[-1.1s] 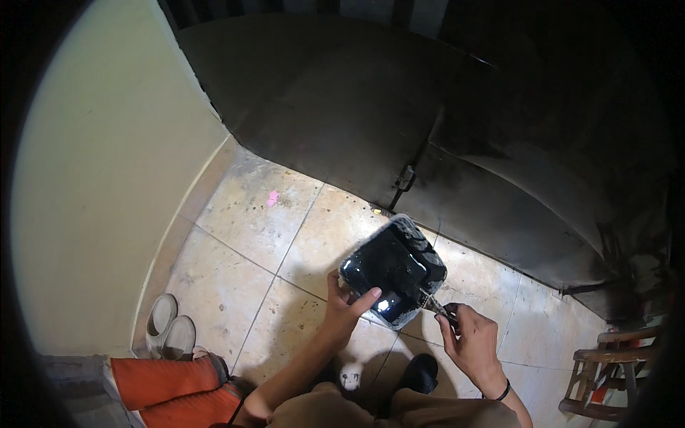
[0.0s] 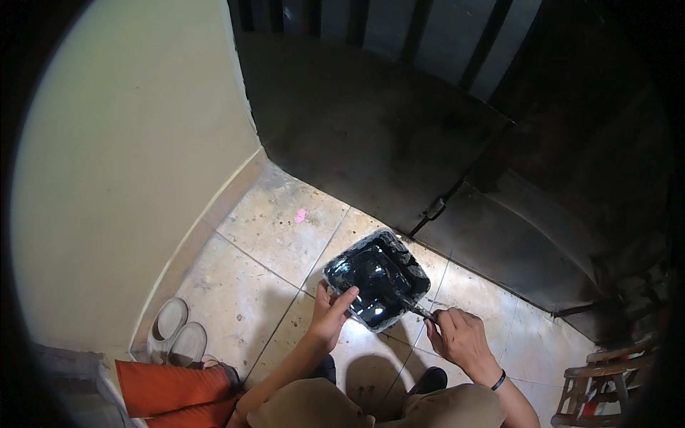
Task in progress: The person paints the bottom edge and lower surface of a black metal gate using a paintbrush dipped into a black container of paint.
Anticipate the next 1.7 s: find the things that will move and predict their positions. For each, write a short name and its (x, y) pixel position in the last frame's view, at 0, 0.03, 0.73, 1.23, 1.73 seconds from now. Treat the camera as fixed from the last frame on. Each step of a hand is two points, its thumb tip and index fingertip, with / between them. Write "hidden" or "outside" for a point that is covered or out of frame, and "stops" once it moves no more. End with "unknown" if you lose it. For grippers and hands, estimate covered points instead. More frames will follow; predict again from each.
square black paint container: (377, 279) (376, 279) (395, 267) (361, 274) (355, 278)
paintbrush: (413, 306) (412, 306) (445, 292) (441, 262) (465, 242)
left hand: (355, 291)/(341, 276) (354, 290)/(341, 276) (376, 276)/(371, 263) (335, 281)/(339, 275) (324, 285)/(336, 278)
right hand: (433, 326)/(443, 323) (431, 325)/(442, 323) (451, 309)/(445, 316) (437, 275)/(430, 280) (458, 256)/(449, 264)

